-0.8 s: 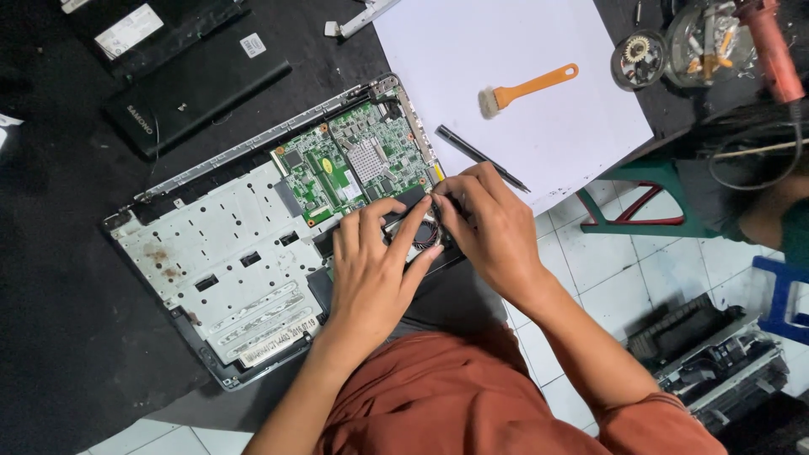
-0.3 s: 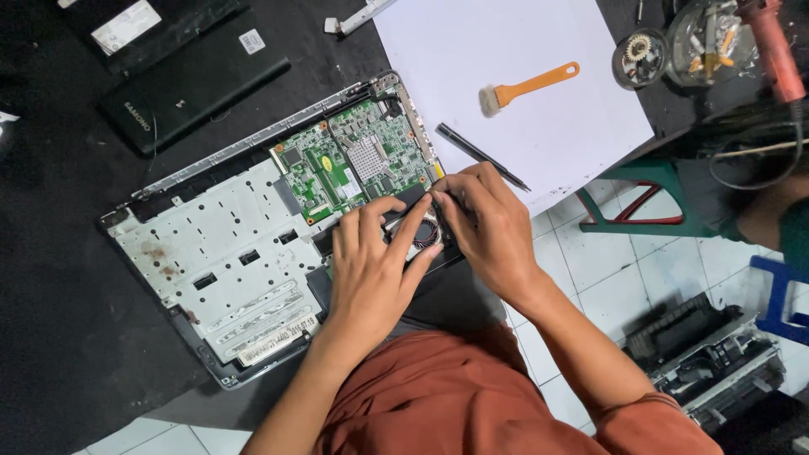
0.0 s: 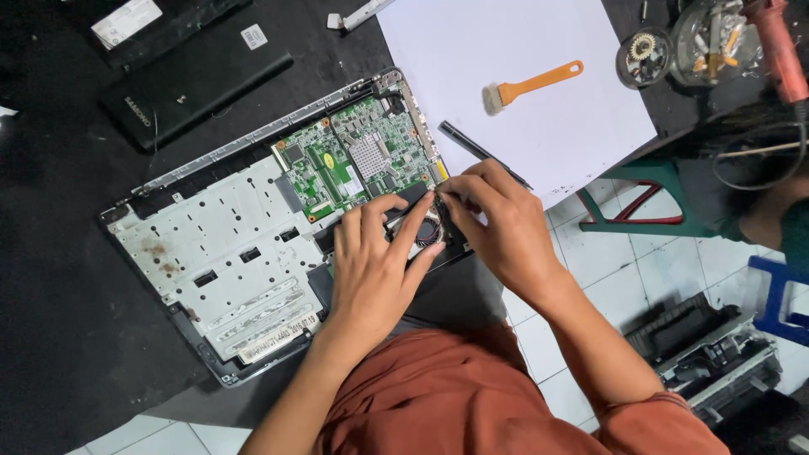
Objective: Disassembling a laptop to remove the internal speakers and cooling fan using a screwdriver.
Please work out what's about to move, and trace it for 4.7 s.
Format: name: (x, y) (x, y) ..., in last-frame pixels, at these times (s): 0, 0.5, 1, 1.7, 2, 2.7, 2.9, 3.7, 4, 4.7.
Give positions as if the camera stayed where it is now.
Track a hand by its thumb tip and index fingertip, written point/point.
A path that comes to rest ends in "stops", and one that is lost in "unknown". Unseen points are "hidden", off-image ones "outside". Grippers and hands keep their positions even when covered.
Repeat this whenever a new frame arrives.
left hand: (436, 245)/(429, 197) (437, 245)/(430, 197) (438, 245)/(428, 197) (437, 245)/(424, 200) (444, 252)/(422, 203) (440, 255)/(422, 209) (438, 257)/(424, 217) (179, 115)/(162, 107) (170, 98)/(164, 104) (176, 101)/(162, 95)
right hand: (449, 197)/(445, 190) (447, 193)/(442, 186) (455, 193)/(449, 188) (450, 191)/(440, 184) (479, 181)/(469, 171) (490, 161)/(496, 141) (479, 165)/(491, 144) stops

